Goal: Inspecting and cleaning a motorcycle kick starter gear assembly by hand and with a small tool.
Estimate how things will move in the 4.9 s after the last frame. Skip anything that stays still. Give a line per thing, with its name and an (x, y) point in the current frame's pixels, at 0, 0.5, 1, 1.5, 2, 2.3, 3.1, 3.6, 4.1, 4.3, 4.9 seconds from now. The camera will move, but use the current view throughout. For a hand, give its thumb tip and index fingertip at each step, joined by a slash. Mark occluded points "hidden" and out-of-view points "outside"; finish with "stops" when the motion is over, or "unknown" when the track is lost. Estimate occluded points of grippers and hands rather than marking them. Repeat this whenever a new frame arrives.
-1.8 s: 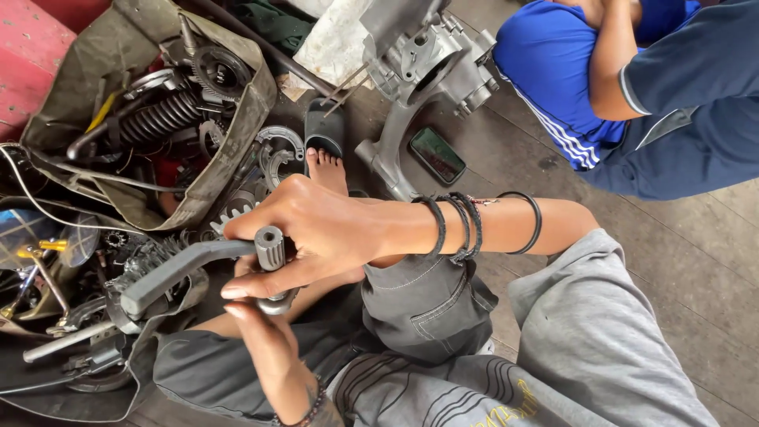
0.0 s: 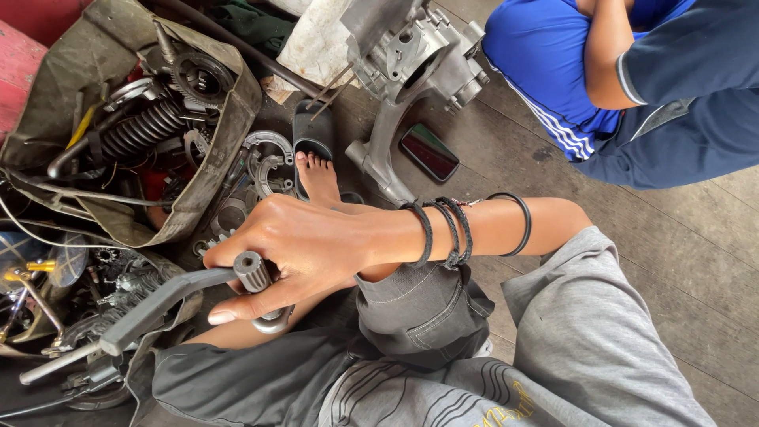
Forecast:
kick starter gear with shaft: (253, 273) (258, 276) (283, 260) (243, 300) (204, 338) (237, 325) (264, 324) (252, 341) (257, 339) (240, 343) (229, 353)
dark gray cleaning brush: (193, 281) (199, 282) (219, 269) (217, 300) (188, 331) (251, 293) (270, 305) (252, 306) (257, 301) (255, 302) (262, 305)
right hand: (227, 316)/(253, 284) (232, 321)/(254, 287) (256, 302)/(290, 271) (242, 343)/(238, 325) (225, 401)/(217, 324) (250, 294)/(254, 287) (276, 328)/(256, 300) (276, 294)/(240, 296) (277, 296)/(246, 291) (274, 296)/(247, 292) (276, 296)/(254, 290)

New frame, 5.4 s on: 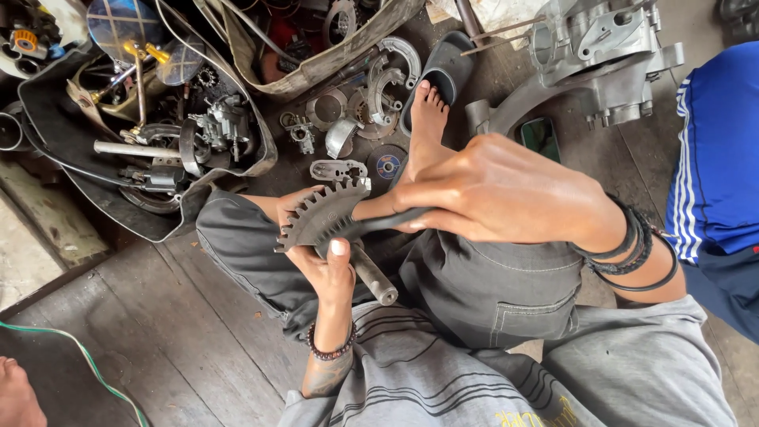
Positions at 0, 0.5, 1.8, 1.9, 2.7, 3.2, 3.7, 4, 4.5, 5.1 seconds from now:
kick starter gear with shaft: (338, 232) (337, 231) (338, 231) (339, 232) (337, 232) (342, 229) (345, 236) (349, 238) (357, 231) (298, 238)
dark gray cleaning brush: (412, 215) (416, 208) (412, 203) (418, 214) (411, 203) (414, 196) (417, 219) (411, 210) (419, 204) (369, 202)
left hand: (345, 240)/(322, 191) (318, 249)/(326, 194) (321, 244)/(329, 199) (318, 244)/(327, 196) (296, 247)/(322, 199) (287, 241)/(324, 206) (284, 244)/(340, 202) (289, 252)/(341, 206) (357, 219)/(348, 197) (268, 218)/(265, 213)
right hand: (422, 212)/(410, 196) (433, 209)/(421, 197) (430, 208)/(401, 191) (431, 216)/(401, 201) (422, 213)/(385, 196) (423, 206)/(400, 188) (443, 218)/(418, 202) (432, 216)/(415, 202) (437, 217)/(420, 197) (523, 154)/(544, 138)

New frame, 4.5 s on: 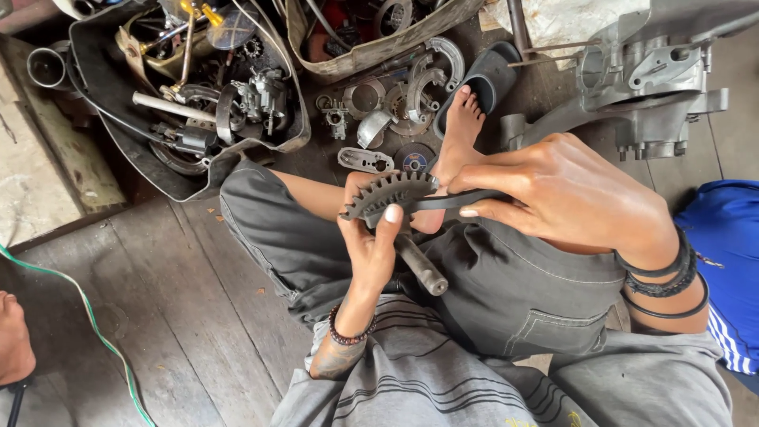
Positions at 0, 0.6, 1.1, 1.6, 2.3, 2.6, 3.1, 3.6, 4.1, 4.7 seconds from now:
kick starter gear with shaft: (394, 218) (329, 218) (343, 217) (349, 219) (350, 220) (345, 213) (384, 175) (384, 183) (384, 187) (390, 191)
dark gray cleaning brush: (465, 198) (403, 192) (423, 195) (429, 200) (433, 202) (426, 191) (466, 143) (454, 154) (465, 149) (450, 159)
left hand: (396, 206)/(389, 183) (305, 194)/(299, 189) (312, 189)/(310, 195) (322, 203)/(319, 190) (326, 205)/(315, 196) (319, 199)/(308, 189) (385, 156)/(371, 139) (334, 201)/(377, 147) (329, 208)/(382, 151) (338, 211)/(391, 155)
right hand: (481, 214)/(467, 191) (549, 167)/(572, 153) (534, 185)/(564, 172) (458, 88)/(466, 95) (458, 85)/(467, 92) (506, 121)/(520, 108) (474, 152)/(459, 111) (471, 163)/(461, 148) (481, 157)/(475, 144) (471, 164)/(460, 151)

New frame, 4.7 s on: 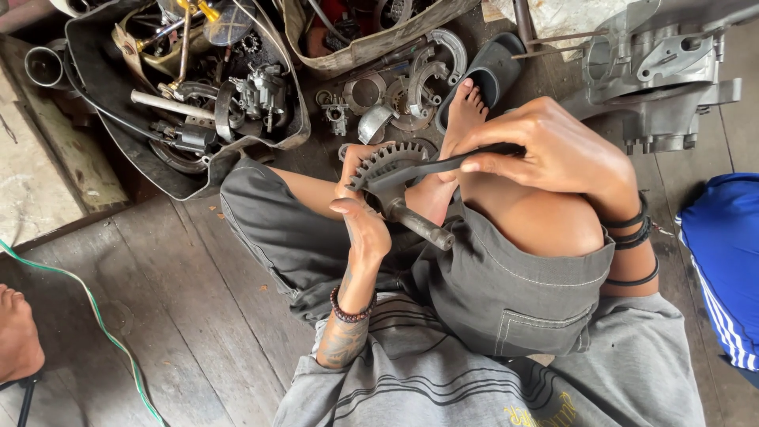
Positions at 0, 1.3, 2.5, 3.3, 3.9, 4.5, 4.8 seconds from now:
kick starter gear with shaft: (391, 195) (392, 191) (394, 202) (389, 202) (382, 199) (409, 205) (403, 187)
dark gray cleaning brush: (455, 161) (464, 181) (462, 165) (462, 181) (483, 147) (445, 156) (459, 153)
left hand: (336, 217)/(393, 155) (325, 214)/(395, 154) (332, 216)/(400, 165) (327, 217)/(396, 164) (315, 197)/(385, 158) (373, 153)/(431, 157) (368, 137)/(417, 129)
right hand: (477, 167)/(466, 153) (482, 184)/(473, 171) (484, 168)/(473, 155) (479, 184)/(471, 174) (512, 154)/(501, 137) (436, 191)/(411, 166) (433, 187)/(441, 174)

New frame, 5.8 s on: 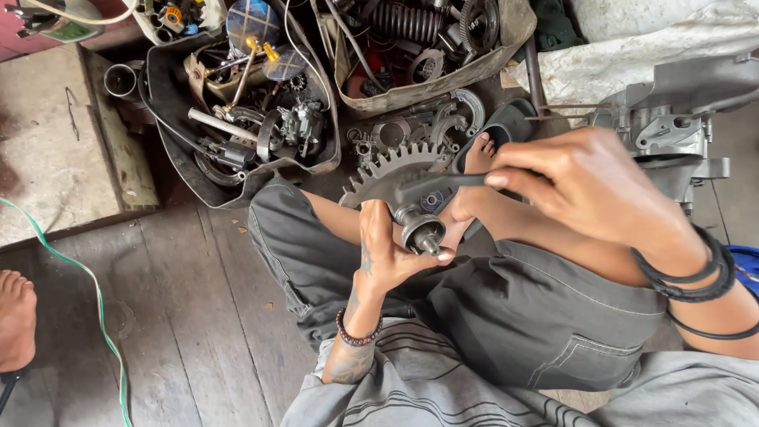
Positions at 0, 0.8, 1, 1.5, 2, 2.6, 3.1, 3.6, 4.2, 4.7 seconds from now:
kick starter gear with shaft: (407, 202) (427, 206) (409, 214) (434, 218) (440, 221) (422, 222) (417, 222) (414, 232) (417, 242) (432, 249)
dark gray cleaning brush: (484, 179) (495, 207) (516, 188) (481, 209) (483, 202) (532, 154) (550, 140) (539, 174) (554, 158) (543, 177)
left hand: (455, 251)/(396, 198) (473, 256)/(423, 198) (466, 265)/(421, 191) (486, 256)/(451, 205) (475, 256)/(456, 197) (470, 255)/(432, 206) (464, 258)/(423, 201) (447, 284)/(407, 229) (445, 302)/(409, 254) (452, 315)/(427, 248)
right hand: (503, 180)/(501, 176) (508, 208)/(513, 200) (536, 191)/(539, 188) (487, 219)/(476, 202) (489, 207)/(489, 193) (495, 176)/(545, 171) (512, 156)/(561, 159) (512, 189)/(546, 179) (479, 205)/(553, 173) (478, 216)/(544, 184)

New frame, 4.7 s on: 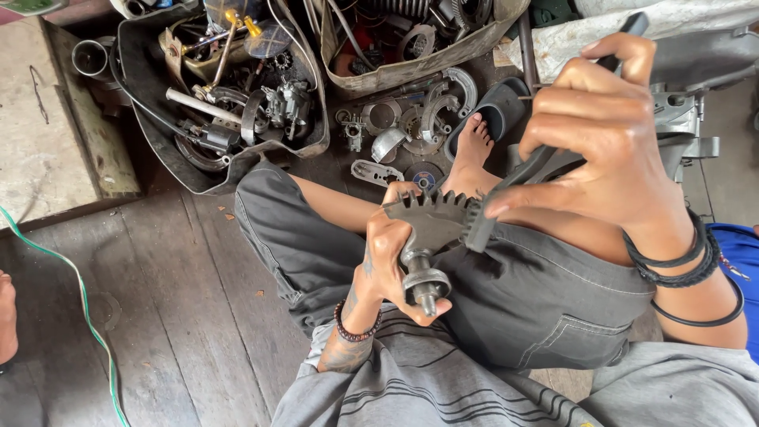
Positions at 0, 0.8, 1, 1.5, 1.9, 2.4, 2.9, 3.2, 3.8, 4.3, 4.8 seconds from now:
kick starter gear with shaft: (425, 237) (432, 240) (435, 238) (435, 237) (435, 241) (438, 239) (438, 236) (440, 235) (439, 238) (433, 243) (434, 230)
dark gray cleaning brush: (538, 160) (546, 145) (545, 159) (566, 144) (548, 165) (562, 148) (540, 166) (542, 161) (563, 129) (560, 135) (552, 165)
left hand: (447, 304)/(420, 236) (444, 317)/(444, 243) (447, 312)/(436, 250) (441, 311)/(445, 243) (439, 316)/(449, 241) (451, 314)/(443, 247) (444, 314)/(437, 244) (449, 311)/(432, 247) (444, 316)/(438, 247) (434, 326)/(442, 249) (466, 297)/(444, 217)
right hand: (472, 203)/(539, 167) (476, 190)/(546, 159) (472, 199)/(546, 166) (473, 165)/(564, 139) (465, 207)/(538, 167) (474, 202)/(551, 160) (483, 215)/(542, 175) (480, 203)/(543, 166) (486, 169)/(565, 137) (489, 170)/(562, 142) (510, 193)/(546, 168)

